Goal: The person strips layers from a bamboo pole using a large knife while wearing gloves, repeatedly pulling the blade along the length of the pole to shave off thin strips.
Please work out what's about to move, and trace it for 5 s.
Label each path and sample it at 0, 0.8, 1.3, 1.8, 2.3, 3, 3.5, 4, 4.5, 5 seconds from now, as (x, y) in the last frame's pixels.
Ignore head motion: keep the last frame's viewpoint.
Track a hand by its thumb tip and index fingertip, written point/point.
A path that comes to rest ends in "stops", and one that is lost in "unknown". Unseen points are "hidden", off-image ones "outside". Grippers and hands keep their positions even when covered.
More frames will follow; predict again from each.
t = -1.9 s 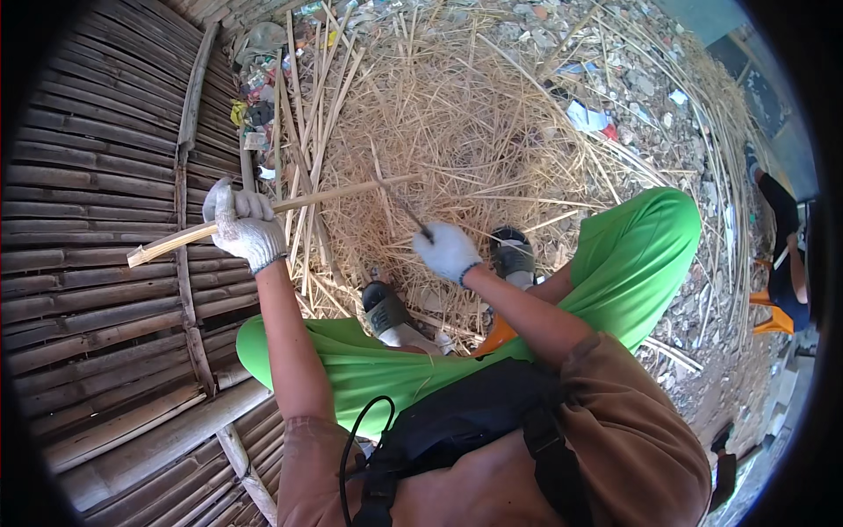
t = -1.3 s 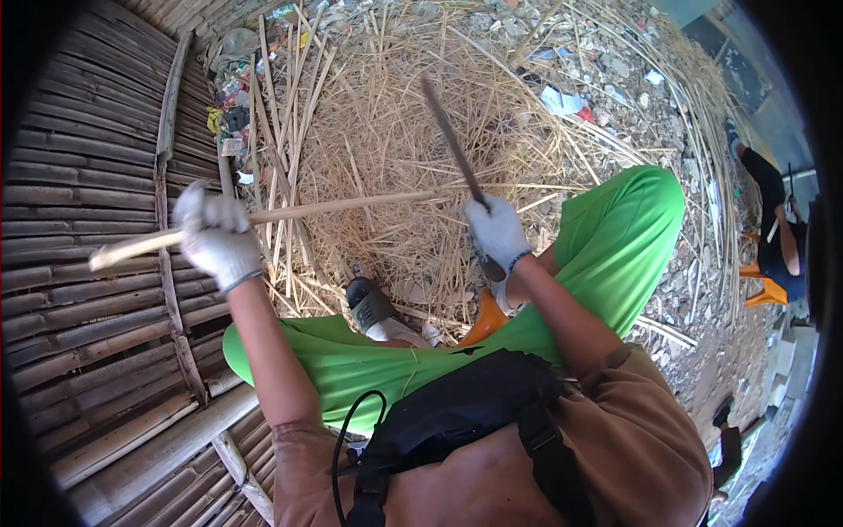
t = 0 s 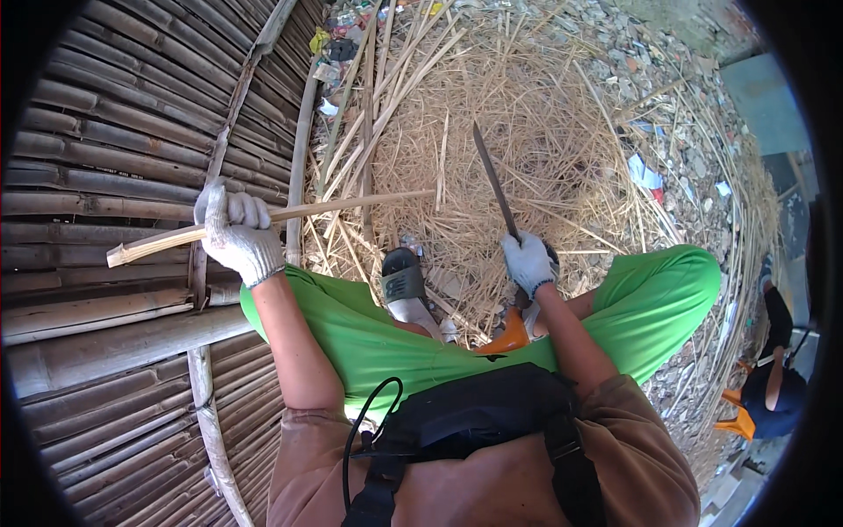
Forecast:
long bamboo strip: (277, 215) (306, 201) (311, 204) (332, 185) (374, 166) (355, 175) (365, 179) (363, 163) (376, 160) (395, 168)
large knife: (499, 195) (392, 215) (380, 232) (393, 198) (368, 184) (384, 191) (376, 181) (394, 173) (396, 148) (366, 172)
left hand: (217, 189)/(219, 180) (251, 169)/(256, 165) (257, 175)/(257, 170) (290, 149)/(287, 146) (339, 122)/(336, 109) (294, 143)/(303, 112) (306, 128)/(316, 108) (293, 113)/(317, 93) (326, 113)/(332, 92) (334, 129)/(350, 100)
right hand: (506, 236)/(508, 248) (417, 242)/(421, 247) (403, 260)/(408, 265) (425, 252)/(436, 262) (411, 238)/(418, 242) (418, 249)/(423, 255) (415, 236)/(428, 250) (414, 219)/(422, 217) (429, 210)/(429, 220) (419, 241)/(428, 254)

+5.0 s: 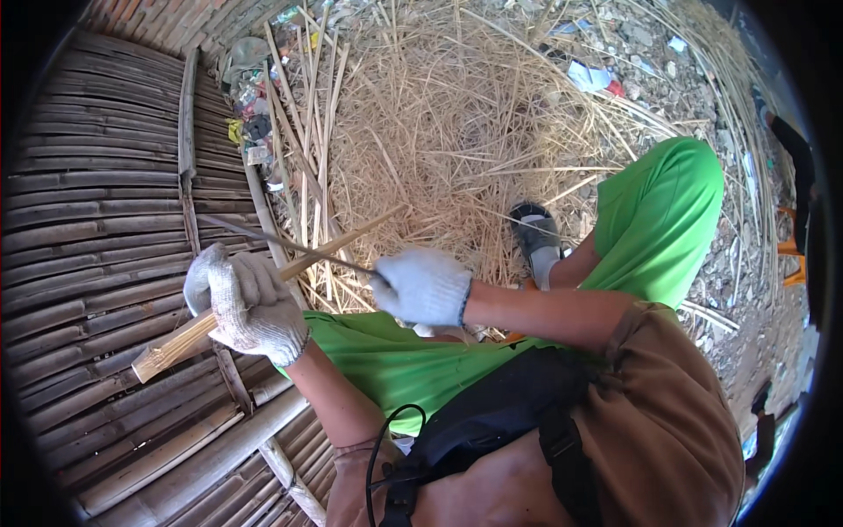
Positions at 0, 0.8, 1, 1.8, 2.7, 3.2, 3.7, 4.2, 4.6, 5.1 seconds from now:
long bamboo strip: (286, 273) (282, 276) (284, 283) (289, 276) (286, 267) (281, 262) (292, 241) (293, 252) (288, 275) (287, 271)
large knife: (306, 250) (385, 227) (359, 246) (345, 267) (411, 222) (416, 220) (433, 218) (427, 221) (402, 239) (432, 223)
left hand: (220, 278)/(219, 246) (215, 279)/(211, 248) (212, 291)/(205, 264) (217, 284)/(213, 254) (214, 271)/(205, 239) (219, 274)/(210, 242) (224, 230)/(216, 202) (226, 249)/(220, 217) (222, 276)/(211, 249) (232, 274)/(224, 243)
right hand: (380, 286)/(400, 289) (426, 254)/(435, 253) (397, 273)/(410, 274) (385, 289)/(400, 294) (435, 248)/(445, 250) (447, 242)/(456, 239) (456, 249)/(461, 246) (451, 249)/(461, 253) (422, 261)/(430, 257) (448, 247)/(458, 253)

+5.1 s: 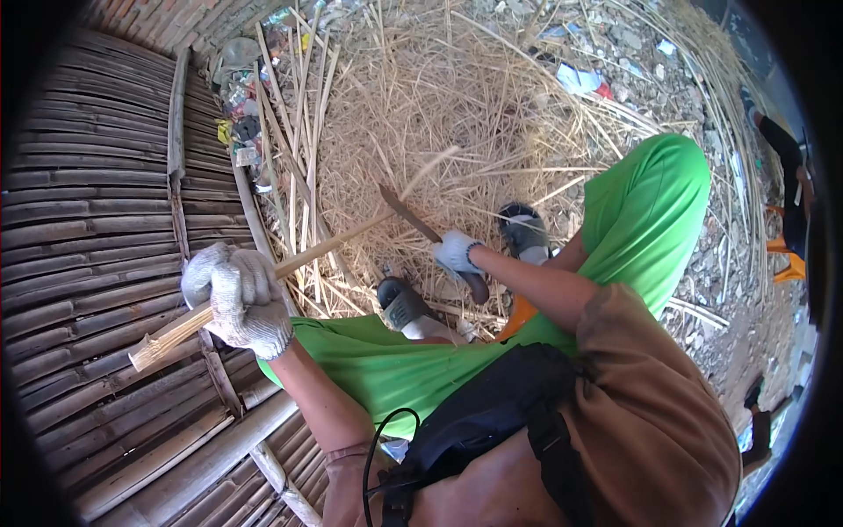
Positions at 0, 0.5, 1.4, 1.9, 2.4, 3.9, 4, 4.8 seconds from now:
long bamboo strip: (277, 271) (276, 256) (263, 236) (273, 237) (276, 234) (242, 236) (244, 236) (230, 220)
large knife: (419, 224) (431, 227) (408, 229) (430, 226) (446, 227) (460, 250) (460, 249) (459, 243)
left hand: (221, 274)/(214, 243) (221, 257)/(212, 232) (204, 242)/(201, 209) (211, 239)/(199, 208) (217, 233)/(210, 203) (160, 240)/(168, 238) (166, 240)/(175, 239) (173, 239)/(174, 225)
right hand: (436, 248)/(445, 254) (454, 256)/(459, 255) (423, 261)/(427, 274) (454, 253)/(460, 258) (465, 263)/(473, 262) (467, 273)/(474, 287) stops

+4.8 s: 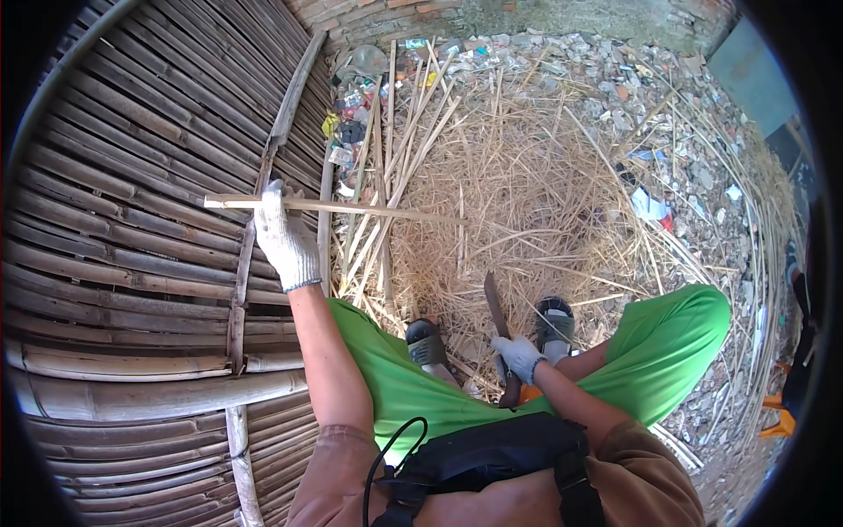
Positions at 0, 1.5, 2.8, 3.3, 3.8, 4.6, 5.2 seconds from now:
long bamboo strip: (329, 207) (352, 228) (321, 242) (328, 241) (316, 242) (353, 199) (408, 203)
left hand: (273, 195)/(276, 184) (274, 209)/(286, 193) (218, 243)/(220, 246) (240, 221)/(242, 225) (243, 230)/(241, 224) (324, 164)/(317, 154) (323, 160)/(334, 139)

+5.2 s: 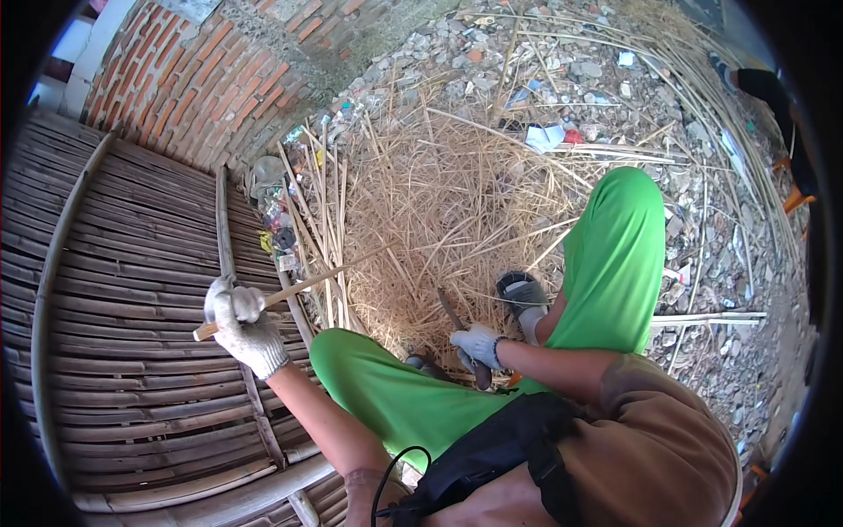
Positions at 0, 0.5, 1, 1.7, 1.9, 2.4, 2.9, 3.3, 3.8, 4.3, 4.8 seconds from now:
long bamboo strip: (287, 291) (303, 309) (329, 304) (316, 328) (311, 327) (309, 320) (308, 321) (306, 316) (312, 298) (303, 272) (294, 303)
large knife: (454, 316) (458, 315) (457, 317) (459, 319) (458, 318) (458, 319) (459, 319) (457, 319) (458, 317) (458, 321) (409, 307)
left hand: (220, 297)/(222, 280) (164, 331)/(155, 282) (216, 324)/(207, 288) (209, 357)/(198, 322) (208, 356)/(195, 321) (208, 347)/(197, 311) (204, 353)/(192, 315) (205, 339)/(195, 305) (222, 303)/(219, 272) (229, 256)/(232, 233) (219, 300)/(215, 280)
right hand: (453, 339)/(460, 351) (456, 337)/(461, 353) (452, 338)/(460, 348) (457, 338)/(464, 349) (457, 339)/(464, 350) (458, 339)/(466, 350) (458, 339)/(466, 349) (458, 339)/(466, 350) (458, 339)/(467, 350) (458, 342)/(464, 352) (418, 333)/(426, 315)

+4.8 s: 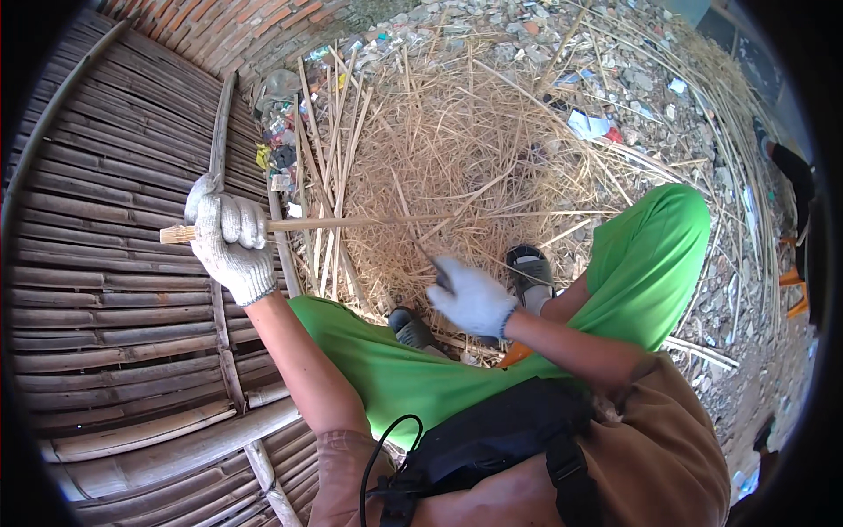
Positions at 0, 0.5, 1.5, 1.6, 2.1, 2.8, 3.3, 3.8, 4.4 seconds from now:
long bamboo strip: (303, 224) (286, 238) (305, 233) (305, 233) (308, 227) (311, 231) (309, 239) stops
large knife: (427, 256) (451, 236) (383, 251) (329, 243) (349, 237) (443, 241) (405, 259) (376, 243) (476, 244)
left hand: (207, 205)/(208, 177) (209, 233)/(206, 206) (208, 226)/(209, 201) (212, 225)/(214, 197) (210, 217)/(211, 190) (204, 234)/(203, 206) (197, 234)/(198, 212) (199, 227)/(200, 207) (204, 240)/(204, 219)
right hand: (432, 287)/(442, 269) (457, 280)/(464, 263) (406, 290)/(410, 273) (399, 293)/(403, 277) (413, 284)/(417, 271) (451, 274)/(458, 270) (427, 292)/(431, 283) (435, 292)/(439, 280) (476, 283)/(485, 277)

